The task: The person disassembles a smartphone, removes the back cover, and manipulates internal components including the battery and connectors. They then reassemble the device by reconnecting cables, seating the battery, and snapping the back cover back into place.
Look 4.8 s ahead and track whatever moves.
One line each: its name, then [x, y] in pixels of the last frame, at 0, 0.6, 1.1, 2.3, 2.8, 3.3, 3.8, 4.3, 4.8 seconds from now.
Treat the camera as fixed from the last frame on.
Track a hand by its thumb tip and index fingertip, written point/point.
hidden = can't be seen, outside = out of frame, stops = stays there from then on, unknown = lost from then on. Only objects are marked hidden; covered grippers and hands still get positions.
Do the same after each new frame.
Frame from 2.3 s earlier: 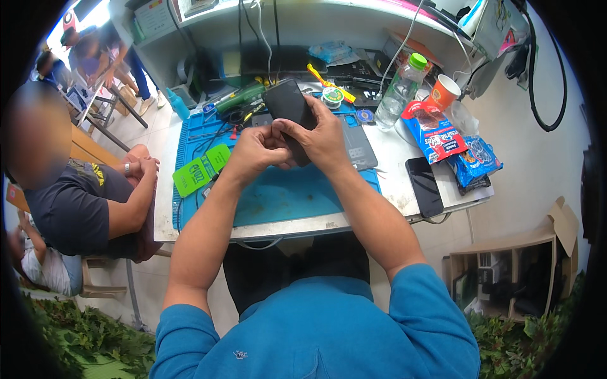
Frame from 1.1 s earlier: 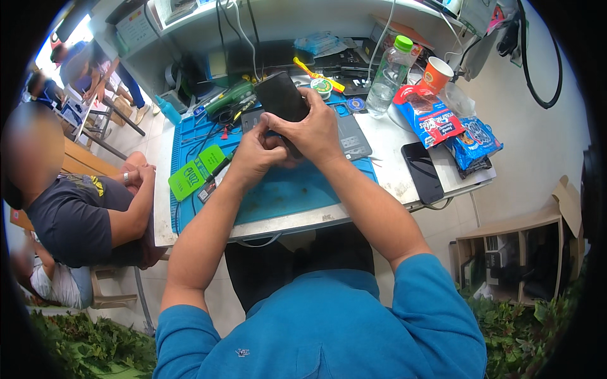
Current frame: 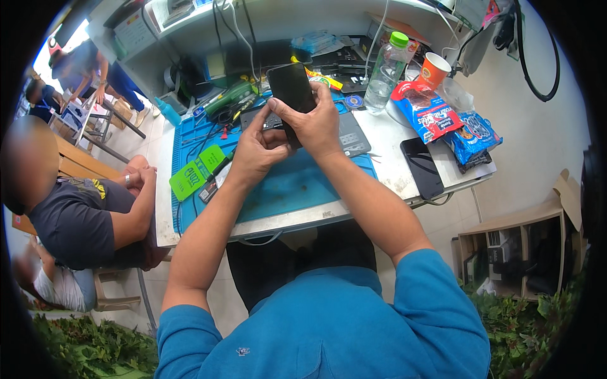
black smartphone with open back: [293, 102] [304, 98] [303, 96] [302, 90] [282, 129] [266, 101] [270, 133] stops
left hand: [288, 149]/[272, 102] [290, 143]/[269, 99] [285, 138]/[267, 97] [283, 128]/[266, 92] [246, 107]/[262, 104] [249, 117]/[249, 98] [276, 129]/[263, 97] [277, 127]/[262, 98] [281, 128]/[262, 96]
right hand: [272, 102]/[300, 86] [286, 86]/[308, 87] [288, 81]/[306, 88] [291, 71]/[306, 82] [271, 113]/[278, 122] [300, 90]/[302, 81] [289, 105]/[289, 95] [293, 111]/[292, 102] [296, 110]/[295, 99]

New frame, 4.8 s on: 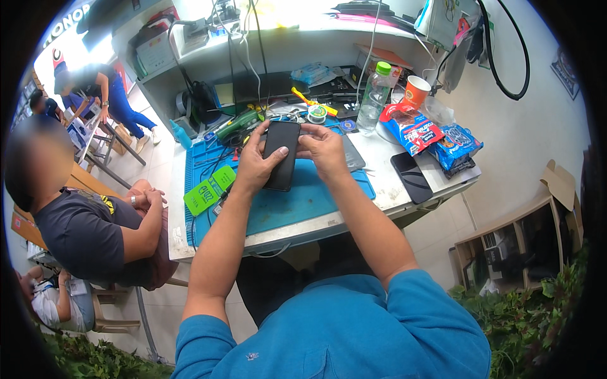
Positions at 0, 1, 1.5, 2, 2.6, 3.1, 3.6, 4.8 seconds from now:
black smartphone with open back: [280, 155] [286, 162] [289, 174] [289, 183] [287, 189] stops
left hand: [287, 150]/[269, 123] [301, 174]/[278, 130] [299, 192]/[293, 141] [294, 203]/[301, 152] [289, 209]/[300, 160] [288, 210]/[302, 164] stops
right hand: [299, 135]/[297, 125] [308, 138]/[301, 133] [318, 157]/[312, 152] [320, 172]/[319, 166] [316, 182]/[323, 170] [317, 188]/[334, 179] stops

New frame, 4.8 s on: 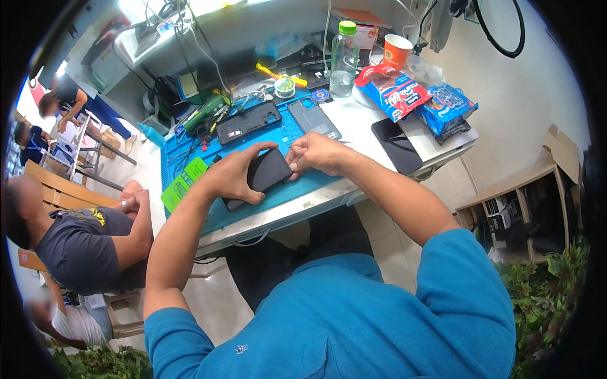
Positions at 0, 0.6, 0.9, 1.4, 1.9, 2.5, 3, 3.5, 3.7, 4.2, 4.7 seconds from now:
black smartphone with open back: [261, 174] [261, 175] [261, 176] [261, 175] [260, 175] [260, 174] [249, 169] [252, 173] [254, 175] [253, 171] [262, 140]
left hand: [260, 198]/[275, 146] [259, 197]/[275, 146] [259, 197]/[275, 146] [260, 197]/[277, 147] [260, 197]/[276, 147] [258, 196]/[275, 146] [257, 188]/[254, 129] [258, 171]/[244, 155] [249, 172]/[244, 170] [246, 173]/[243, 172] [258, 176]/[243, 159]
right hand: [292, 169]/[309, 156] [292, 168]/[308, 156] [292, 168]/[306, 155] [292, 168]/[307, 155] [291, 167]/[306, 155] [291, 167]/[305, 153] [274, 145]/[273, 137] [275, 184]/[264, 176] [282, 194]/[267, 185] [270, 183]/[261, 184] [268, 165]/[261, 160]

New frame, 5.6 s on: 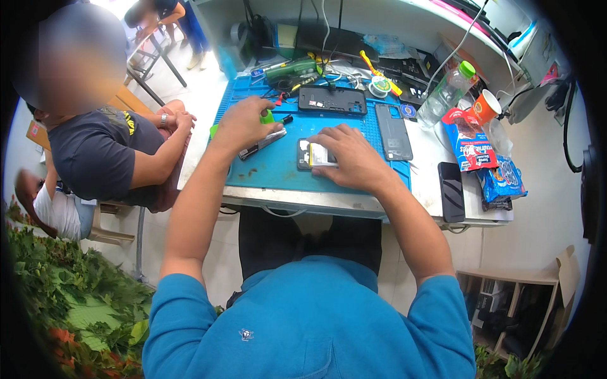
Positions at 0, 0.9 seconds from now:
left hand: [279, 128]/[273, 111] [299, 137]/[289, 96]
right hand: [319, 171]/[313, 144] [318, 171]/[317, 125]

